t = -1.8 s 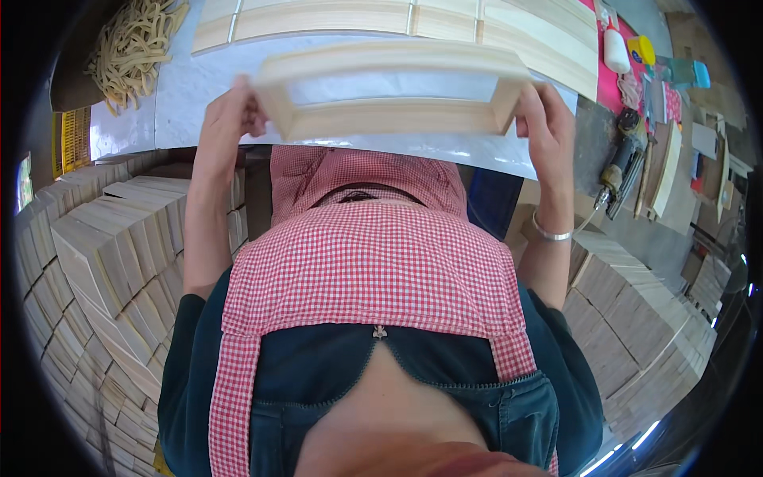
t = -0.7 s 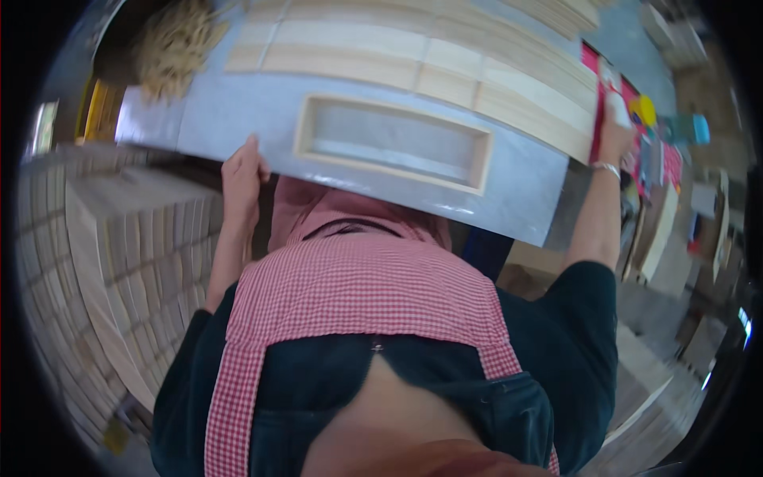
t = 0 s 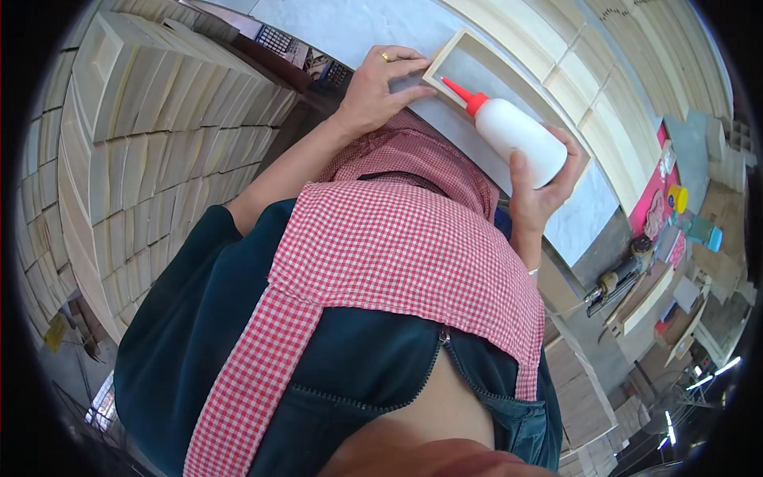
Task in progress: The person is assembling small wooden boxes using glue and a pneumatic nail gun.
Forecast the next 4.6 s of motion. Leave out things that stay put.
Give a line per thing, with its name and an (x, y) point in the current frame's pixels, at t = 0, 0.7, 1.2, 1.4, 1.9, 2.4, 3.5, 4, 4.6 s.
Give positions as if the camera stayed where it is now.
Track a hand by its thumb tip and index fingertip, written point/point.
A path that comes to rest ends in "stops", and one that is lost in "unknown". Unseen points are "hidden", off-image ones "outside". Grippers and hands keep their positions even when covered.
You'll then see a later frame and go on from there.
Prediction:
rectangular wooden box frame: (501, 95) (502, 100) (495, 105) (500, 103) (503, 110) (505, 108) stops
white glue bottle with red nozzle: (515, 137) (510, 107) (533, 93) (551, 115) (585, 176) (587, 181) (583, 263) (498, 154) (531, 197)
left hand: (429, 94)/(428, 63) (428, 94)/(430, 67) (425, 94)/(429, 68) (425, 94)/(427, 67) (421, 92)/(423, 64) (417, 89)/(417, 62) (414, 83)/(413, 57) (428, 91)/(427, 62) (426, 89)/(426, 60)
right hand: (515, 150)/(555, 130) (495, 120)/(544, 97) (516, 100)/(565, 86) (534, 121)/(581, 113) (569, 179)/(610, 181) (574, 181)/(610, 186) (573, 261)/(604, 268) (487, 165)/(535, 152) (517, 199)/(564, 195)

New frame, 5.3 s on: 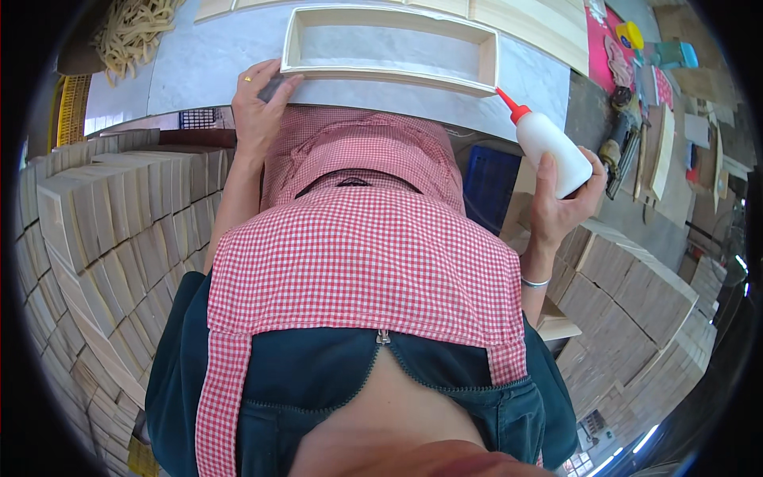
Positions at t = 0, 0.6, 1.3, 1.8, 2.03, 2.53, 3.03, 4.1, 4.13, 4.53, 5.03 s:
rectangular wooden box frame: (391, 50) (393, 53) (393, 53) (393, 53) (393, 53) (391, 79) (390, 79) (390, 79) (392, 76) (390, 78) hidden
white glue bottle with red nozzle: (551, 150) (617, 46) (606, 45) stops
thin wooden base panel: (663, 151) (663, 151) (663, 146) (678, 157) (702, 130) (363, 44) (370, 39) (405, 46) (407, 45) (410, 43) (392, 33)
left hand: (297, 81)/(283, 61) (281, 96)/(273, 75) (263, 99)/(260, 77) (270, 94)/(266, 74) (282, 89)/(272, 70) (295, 80)/(286, 63) (290, 74)/(282, 63) (278, 78)/(273, 67) (278, 77)/(272, 67) (272, 81)/(265, 68) (453, 95)/(450, 55)
right hand: (544, 156)/(578, 149) (608, 48)/(622, 64) (647, 166)/(654, 183) (664, 164)/(667, 190) (671, 141)/(678, 159) (465, 81)/(469, 21) (458, 76)/(462, 23) (498, 102)/(502, 95) (497, 102)/(500, 96) (499, 99)/(497, 93) (488, 48)/(491, 42)

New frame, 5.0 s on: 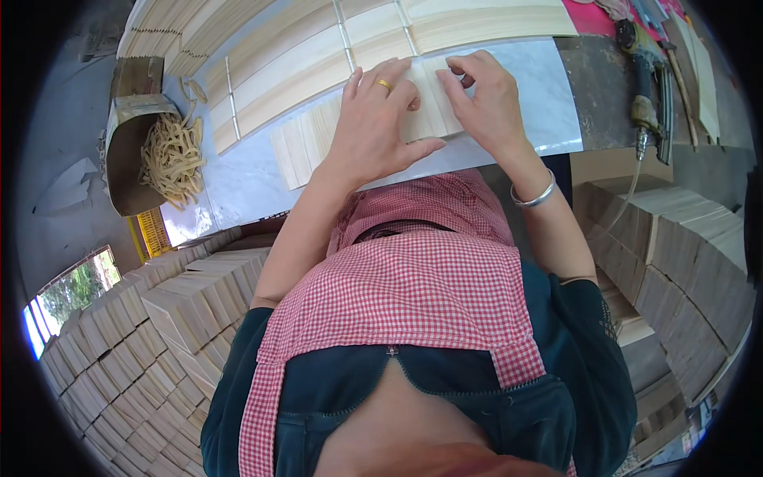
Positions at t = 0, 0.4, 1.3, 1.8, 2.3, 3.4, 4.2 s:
thin wooden base panel: (340, 131) (339, 128) (367, 124) (378, 127) (376, 126) (358, 131) (366, 129)
pneumatic nail gun: (646, 83) (646, 83) (646, 83) (646, 83) (646, 83) (654, 67) (579, 156)
left hand: (436, 143)/(410, 110) (436, 143)/(413, 113) (429, 149)/(407, 121) (426, 144)/(406, 118) (436, 140)/(411, 113) (451, 123)/(430, 96) (459, 129)/(441, 95)
right hand: (447, 76)/(447, 67) (447, 78)/(448, 69) (448, 73)/(453, 78) (469, 126)/(471, 131) (478, 135)/(476, 130) (642, 80)/(661, 83) (540, 196)/(549, 191)

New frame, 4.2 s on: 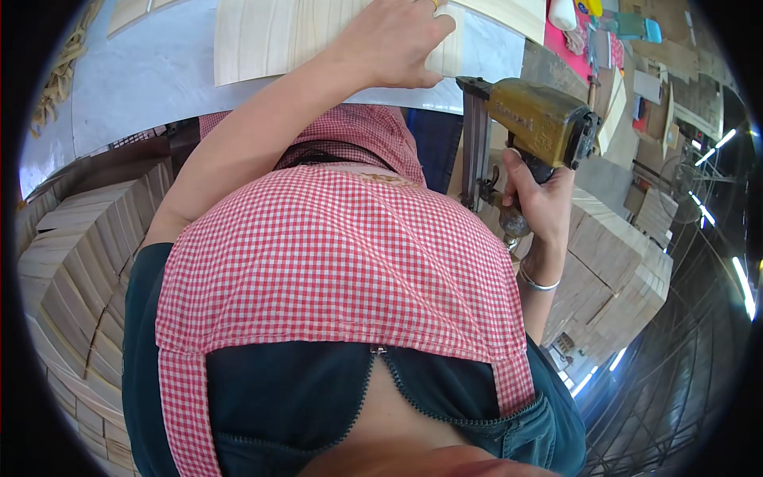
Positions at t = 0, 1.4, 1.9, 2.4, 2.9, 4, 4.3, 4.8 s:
rectangular wooden box frame: hidden hidden hidden (357, 74) (382, 70) (286, 47) stops
thin wooden base panel: (328, 36) (336, 40) (333, 41) (353, 28) (387, 26) (338, 24) (334, 23) (317, 10)
pneumatic nail gun: (531, 134) (549, 67) (539, 56) (541, 99) (505, 108) (406, 95) (405, 97) (390, 52)
left hand: (437, 73)/(433, 36) (431, 64)/(436, 27) (428, 68)/(437, 25) (286, 71)/(284, 8) (329, 72)/(323, 18) (300, 77)/outside (301, 79)/outside (306, 73)/outside
right hand: (509, 155)/(514, 153) (527, 83)/(528, 92) (521, 72)/(522, 82) (521, 118)/(523, 120) (479, 134)/(485, 129) (375, 144)/(393, 122) (366, 143)/(389, 128) (360, 109)/(379, 84)

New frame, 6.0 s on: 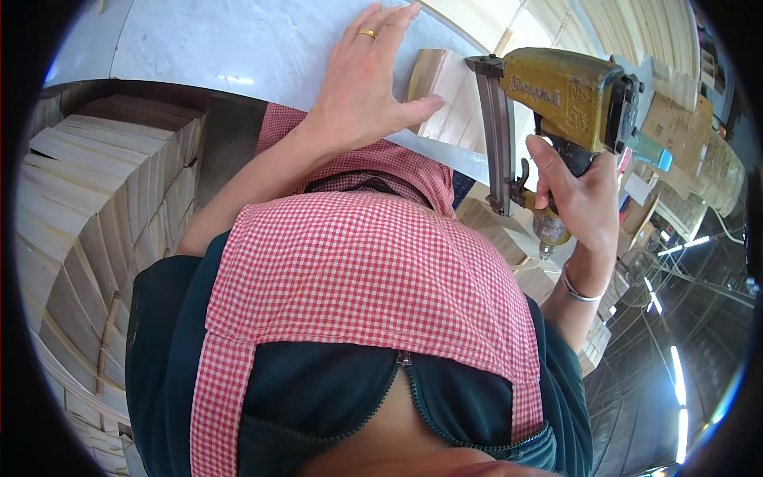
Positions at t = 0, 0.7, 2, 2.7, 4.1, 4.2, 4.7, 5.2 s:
rectangular wooden box frame: (424, 76) (472, 120) (519, 119) outside (164, 421) (160, 418) hidden hidden
thin wooden base panel: (463, 101) (483, 110) (538, 97) outside (161, 423) (157, 420) hidden hidden
pneumatic nail gun: (556, 119) (588, 135) (613, 190) (566, 168) hidden hidden (568, 177) (568, 177)
grooved wooden strip that folds into a frame: hidden hidden outside outside outside outside (488, 18) (475, 37)
left hand: (442, 96)/(420, 6) (439, 108)/(451, 47) (476, 112)/(499, 64) (324, 93)/(335, 65) (186, 418)/(181, 424) (185, 417)/(178, 423) (186, 460)/(192, 474) (254, 10)/outside
right hand: (531, 145)/(538, 141) (567, 156)/(572, 149) (595, 191)/(594, 192) (565, 166)/(575, 167) (459, 45)/(468, 30) (463, 52)/(472, 36) (537, 85)/(553, 70) (533, 103)/(541, 85)

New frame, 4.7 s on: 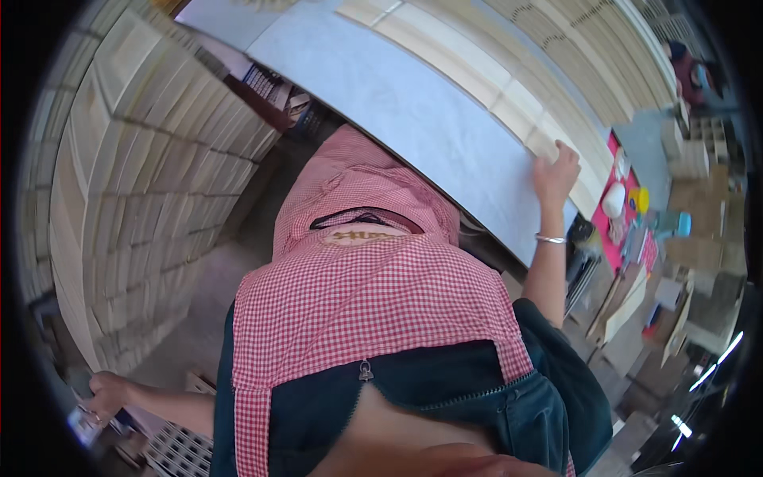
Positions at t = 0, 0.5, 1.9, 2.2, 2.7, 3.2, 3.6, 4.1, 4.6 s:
grooved wooden strip that folds into a frame: (496, 101) (478, 104) (444, 98) (442, 99) (431, 100) (417, 94) (417, 94) (429, 97) (443, 106)
tan rubber band: hidden hidden hidden hidden hidden outside outside (390, 43) (406, 76)
left hand: (80, 376)/(73, 386) (343, 52)/(379, 28) (389, 65)/(393, 56) (388, 76)/(396, 53) (363, 115)/(400, 64) (372, 120)/(391, 60) (370, 124)/(391, 68) (374, 116)/(387, 53) (374, 110)/(388, 56)
right hand: (543, 160)/(555, 145) (542, 179)/(547, 160) (458, 144)/(474, 139) (461, 142)/(477, 142) (463, 138)/(472, 131) outside outside (401, 47)/(405, 49) (361, 109)/(369, 107)

